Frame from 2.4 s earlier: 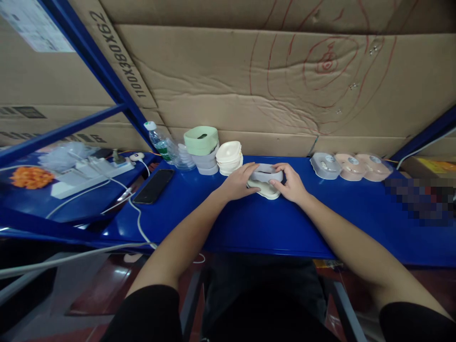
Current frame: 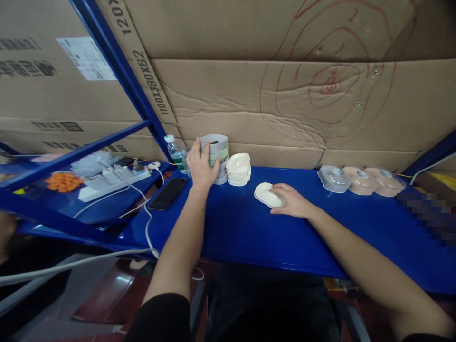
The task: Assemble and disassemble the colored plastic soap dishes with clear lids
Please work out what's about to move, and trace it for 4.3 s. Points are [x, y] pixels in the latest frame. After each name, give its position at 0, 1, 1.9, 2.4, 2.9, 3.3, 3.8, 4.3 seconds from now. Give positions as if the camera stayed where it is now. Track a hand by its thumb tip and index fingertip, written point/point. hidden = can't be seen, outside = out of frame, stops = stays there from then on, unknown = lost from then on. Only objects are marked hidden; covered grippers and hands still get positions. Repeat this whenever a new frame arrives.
cream soap dish base: [269, 195] [273, 177] [239, 160] stops
clear plastic lid: [333, 176] [333, 176] [333, 176] [337, 176] [288, 179] [274, 189] [278, 181] [214, 152]
lavender slotted soap tray: [333, 181] [333, 181] [333, 181] [339, 182] [287, 183] [274, 194] stops
left hand: [219, 160]/[209, 143] [277, 199]/[277, 182] [239, 166]/[233, 159] [236, 166]/[232, 157] [253, 179]/[253, 172] [261, 188]/[259, 177] [263, 185]/[265, 176] [192, 155]/[195, 153]
right hand: [270, 213]/[268, 191] [273, 193]/[277, 179] [274, 195]/[275, 176] [295, 181]/[302, 167] [284, 195]/[282, 179] [278, 201]/[275, 182] [298, 184]/[290, 177] [287, 187]/[288, 171]

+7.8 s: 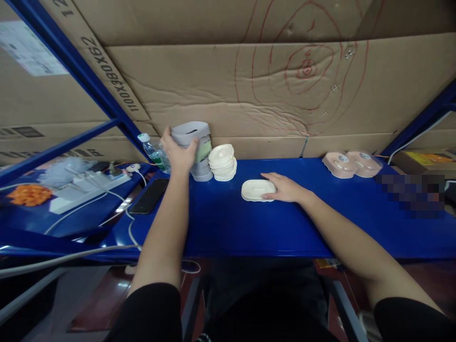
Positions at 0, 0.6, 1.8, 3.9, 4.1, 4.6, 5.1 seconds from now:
cream soap dish base: [258, 190] [258, 190] [219, 150] stops
clear plastic lid: [341, 161] [341, 161] [341, 160] [140, 136] [155, 136] [167, 149] [169, 152]
pink slotted soap tray: [340, 166] [340, 166] [343, 166] [257, 187] stops
left hand: [196, 143]/[169, 126] [203, 146]/[175, 132] [225, 161]/[225, 155] [164, 144]/[129, 131] [175, 145]/[148, 128] [181, 150]/[163, 135] [247, 180]/[244, 167]
right hand: [262, 198]/[259, 174] [265, 205]/[258, 178] [308, 165]/[322, 159] [266, 182]/[267, 162] [266, 183]/[266, 163] [264, 187]/[263, 168] [263, 200]/[260, 173]

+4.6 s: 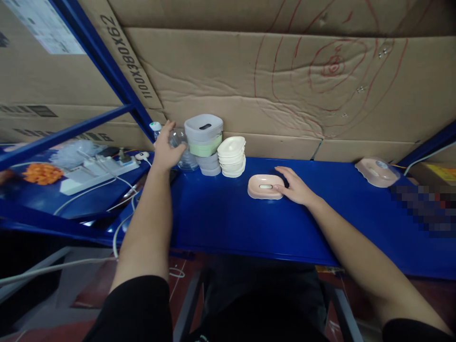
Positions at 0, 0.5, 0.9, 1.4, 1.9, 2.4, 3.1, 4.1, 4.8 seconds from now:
pink slotted soap tray: [266, 186] [267, 185] [269, 181] [270, 177] [237, 142] [231, 137] [202, 118] stops
cream soap dish base: hidden hidden hidden [271, 195] [271, 195] [268, 191] [271, 186] [235, 137] [229, 144]
left hand: [191, 142]/[175, 125] [258, 179]/[256, 165] [267, 198]/[260, 163] [263, 190]/[262, 168] [244, 162]/[231, 148] [237, 157]/[222, 142] [213, 129]/[186, 110] [202, 148]/[183, 137] [206, 150]/[189, 139]
right hand: [273, 187]/[273, 168] [271, 200]/[269, 173] [272, 192]/[272, 170] [279, 186]/[278, 165] [273, 185]/[278, 159] [271, 209]/[265, 181] [276, 204]/[270, 182] [228, 147]/[234, 143] [221, 154]/[227, 140]

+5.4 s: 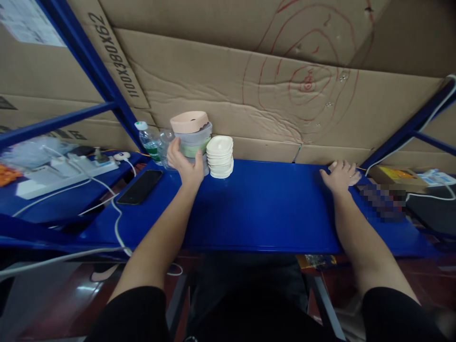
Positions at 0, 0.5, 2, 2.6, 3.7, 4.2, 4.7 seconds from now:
clear plastic lid: [326, 171] [313, 171] [234, 176] [182, 193] stops
pink slotted soap tray: [323, 176] [309, 178] [259, 187] [263, 184] [259, 188] [256, 188] [239, 190]
cream soap dish base: hidden hidden hidden hidden hidden [262, 201] [262, 182]
left hand: [201, 153]/[180, 139] [221, 164]/[205, 146] [225, 165]/[224, 161] [182, 181]/[176, 177] [252, 204]/[255, 172] [249, 203]/[253, 174] unknown
right hand: [321, 168]/[337, 159] [304, 171]/[315, 163] [266, 204]/[261, 178] [270, 196]/[267, 181] [264, 200]/[264, 171] [265, 205]/[264, 171] [264, 200]/[268, 182]

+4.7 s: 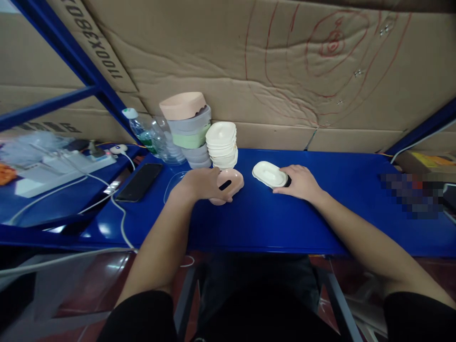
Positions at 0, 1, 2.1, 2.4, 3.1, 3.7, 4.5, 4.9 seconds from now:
pink slotted soap tray: [246, 185] [212, 189] [212, 189] [212, 189] [212, 189] [212, 189] [217, 195] [217, 188]
cream soap dish base: [270, 175] [260, 185] [258, 192] [260, 187] [260, 188] [265, 190] [281, 170] [276, 176]
right hand: [272, 194]/[276, 174] [279, 188]/[275, 175] [279, 191]/[275, 175] [279, 191]/[275, 175] [279, 191]/[275, 176] [280, 190]/[274, 175] [287, 179]/[283, 170] [282, 187]/[279, 171]

